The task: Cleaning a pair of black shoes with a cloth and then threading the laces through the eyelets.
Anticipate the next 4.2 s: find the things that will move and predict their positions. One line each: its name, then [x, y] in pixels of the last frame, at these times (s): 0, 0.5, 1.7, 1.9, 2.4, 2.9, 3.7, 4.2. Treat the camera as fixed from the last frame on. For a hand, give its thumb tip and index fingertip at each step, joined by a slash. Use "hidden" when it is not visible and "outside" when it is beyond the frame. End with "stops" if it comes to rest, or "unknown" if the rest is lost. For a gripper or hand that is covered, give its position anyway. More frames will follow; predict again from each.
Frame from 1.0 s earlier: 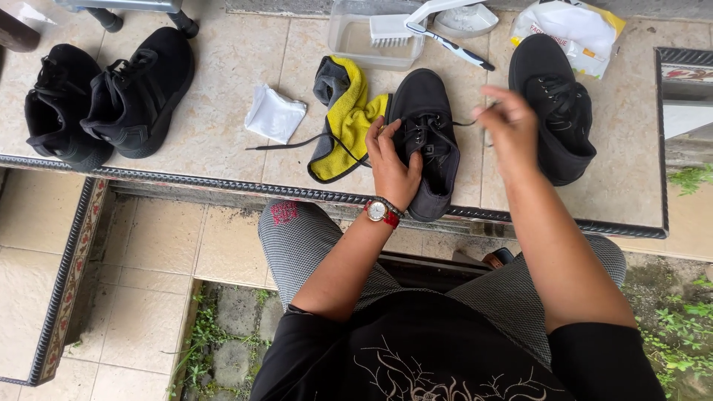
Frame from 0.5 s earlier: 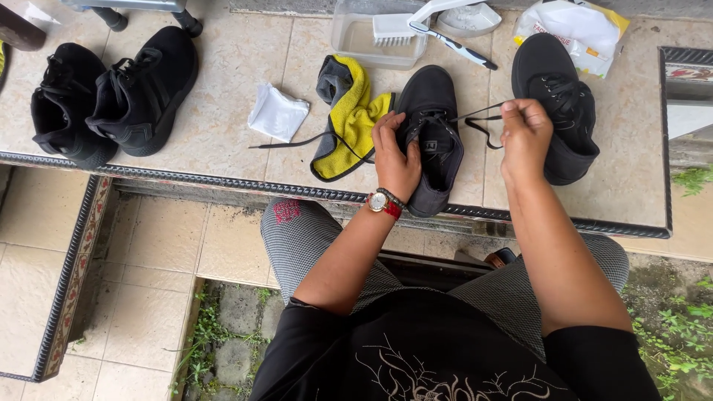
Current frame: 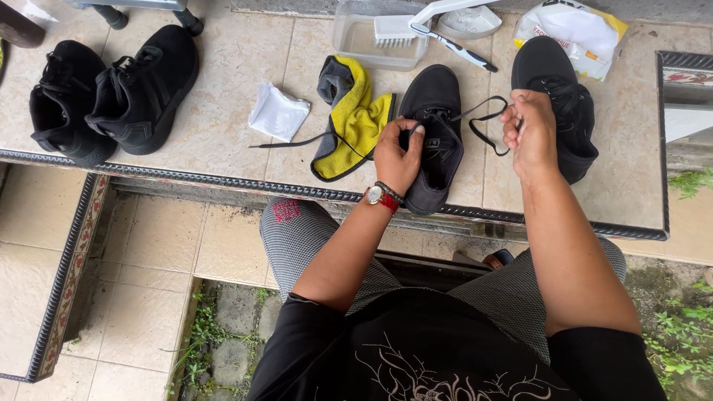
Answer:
black shoelace: [474, 118] [475, 124] [424, 122] [423, 121] [397, 115] [416, 124] [407, 123] [380, 121]
left hand: [420, 127]/[414, 127] [405, 129]/[410, 129] [405, 123]/[415, 121] [415, 121]/[417, 118] [344, 95]/[352, 95] [411, 126]/[413, 121] [399, 121]/[402, 117] [311, 114]/[326, 98]
right hand: [518, 99]/[517, 95] [517, 78]/[521, 64] [424, 132]/[432, 114] [424, 131]/[433, 112] [436, 150]/[474, 112] [435, 149]/[470, 118] stops

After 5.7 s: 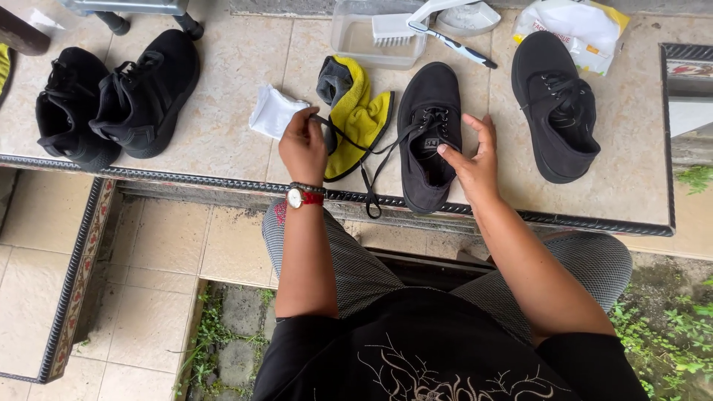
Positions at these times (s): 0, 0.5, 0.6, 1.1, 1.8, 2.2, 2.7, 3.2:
black shoelace: [379, 151] [426, 119] [435, 118] [446, 119] [439, 122] [441, 121] [448, 122] [450, 122]
left hand: [312, 122]/[318, 113] [443, 137]/[428, 112] [441, 139]/[428, 119] [443, 121]/[456, 124] [441, 118]/[436, 116] [444, 129]/[435, 127] [446, 126]/[438, 127] [447, 136]/[436, 114]
right hand: [438, 147]/[464, 119] [441, 117]/[438, 117] [451, 108]/[446, 107] [457, 109]/[433, 93] [459, 121]/[456, 116] [464, 124]/[462, 119] [463, 123]/[461, 119] [469, 117]/[471, 114]

